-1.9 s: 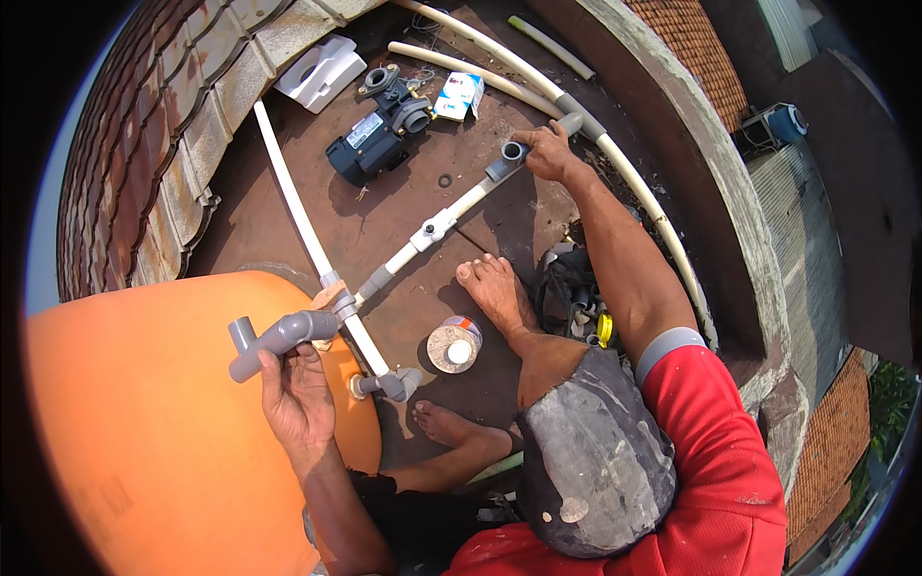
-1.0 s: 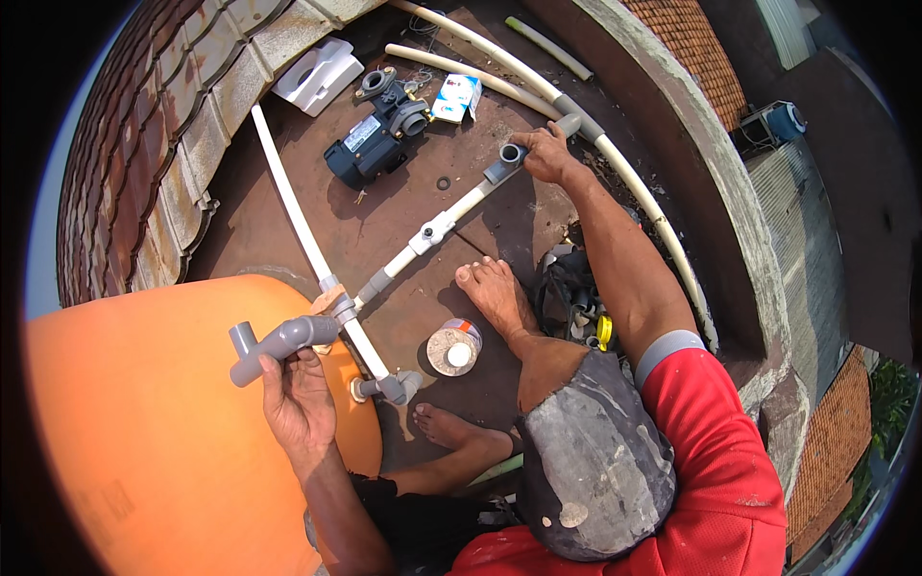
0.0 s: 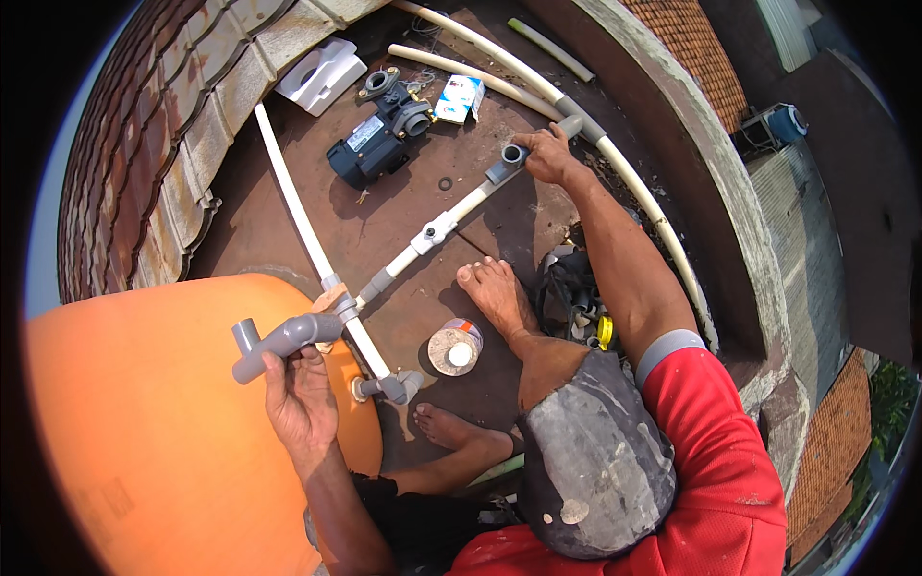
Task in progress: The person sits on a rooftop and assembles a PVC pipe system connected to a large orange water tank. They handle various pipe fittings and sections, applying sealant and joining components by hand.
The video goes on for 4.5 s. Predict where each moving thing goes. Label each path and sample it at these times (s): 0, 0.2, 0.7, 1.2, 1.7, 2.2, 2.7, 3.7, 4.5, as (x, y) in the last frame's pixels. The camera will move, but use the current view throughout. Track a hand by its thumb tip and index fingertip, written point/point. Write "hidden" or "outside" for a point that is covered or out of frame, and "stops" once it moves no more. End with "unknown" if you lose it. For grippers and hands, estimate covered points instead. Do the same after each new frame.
grey PVC tee fitting: (254, 353) (254, 353) (267, 352) (266, 351) (266, 351) (264, 351) (263, 351) (270, 351) (299, 345)
grey PVC elbow fitting: (314, 327) (314, 327) (324, 326) (327, 326) (327, 326) (325, 327) (324, 327) (334, 327) (352, 324)
grey PVC tee fitting: (507, 163) (507, 162) (508, 162) (509, 162) (509, 161) (508, 162) (509, 162) (524, 249) (512, 248)
left hand: (265, 355)/(273, 332) (263, 355)/(273, 331) (274, 353)/(288, 336) (278, 352)/(288, 334) (277, 352)/(287, 334) (275, 353)/(285, 335) (273, 354)/(284, 336) (279, 353)/(292, 332) (324, 335)/(329, 323)
right hand: (530, 159)/(508, 149) (530, 158)/(508, 149) (532, 158)/(510, 150) (532, 158)/(512, 149) (530, 160)/(513, 148) (534, 158)/(511, 148) (533, 156)/(512, 145) (550, 239)/(533, 230) (526, 258)/(525, 233)

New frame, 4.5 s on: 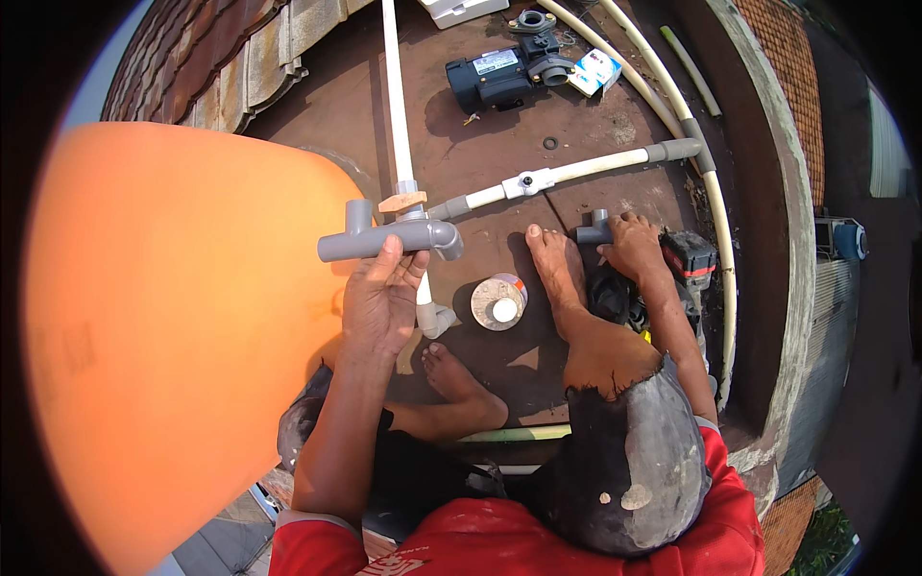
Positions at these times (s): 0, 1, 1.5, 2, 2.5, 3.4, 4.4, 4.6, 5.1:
grey PVC tee fitting: (357, 238) (541, 225) (575, 226) (536, 189) (415, 134) (570, 255) (564, 253) stops
grey PVC elbow fitting: (438, 236) (590, 237) (639, 212) stops
grey PVC tee fitting: (595, 230) (605, 224) (599, 225) (587, 226) (587, 226) (596, 229) (598, 209) (602, 192) (598, 231)
left hand: (390, 237)/(398, 227) (571, 232)/(574, 235) (604, 251)/(603, 251) (547, 191)/(532, 187) (423, 133)/(415, 134) (574, 260)/(550, 236) (566, 250)/(566, 243) (570, 252)/(565, 245) (565, 259)/(562, 247)
right hand: (598, 246)/(606, 222) (623, 238)/(631, 221) (580, 224)/(593, 208) (553, 187)/(548, 186) (525, 268)/(530, 250) (614, 240)/(613, 219) (596, 233)/(614, 220) (605, 212)/(613, 204) (604, 246)/(613, 227)

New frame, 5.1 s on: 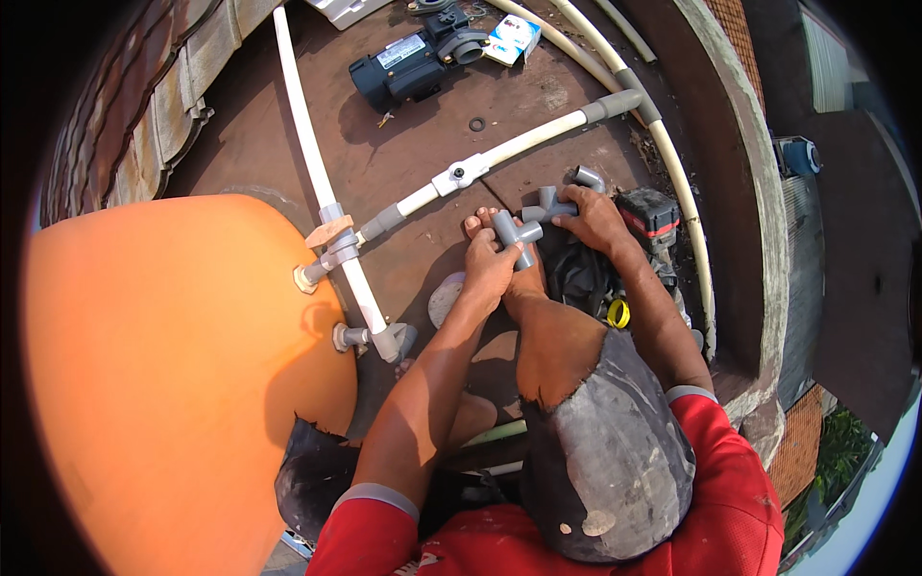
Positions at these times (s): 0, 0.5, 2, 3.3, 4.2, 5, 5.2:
grey PVC tee fitting: (514, 238) (494, 168) (477, 128) (488, 129) (481, 127) (516, 124) (511, 122)
grey PVC elbow fitting: (586, 179) (586, 179) hidden (586, 175) (514, 147) hidden hidden
left hand: (519, 243)/(512, 230) (503, 180)/(486, 160) (494, 146)/(447, 97) (507, 160)/(472, 170) (499, 153)/(488, 150) (531, 157)/(510, 150) (531, 154)/(510, 145)
right hand: (557, 220)/(563, 198) (563, 224)/(567, 201) (490, 151)/(493, 112) (588, 181)/(598, 171) (505, 160)/(518, 140) (516, 166)/(521, 149) (515, 163)/(518, 145)

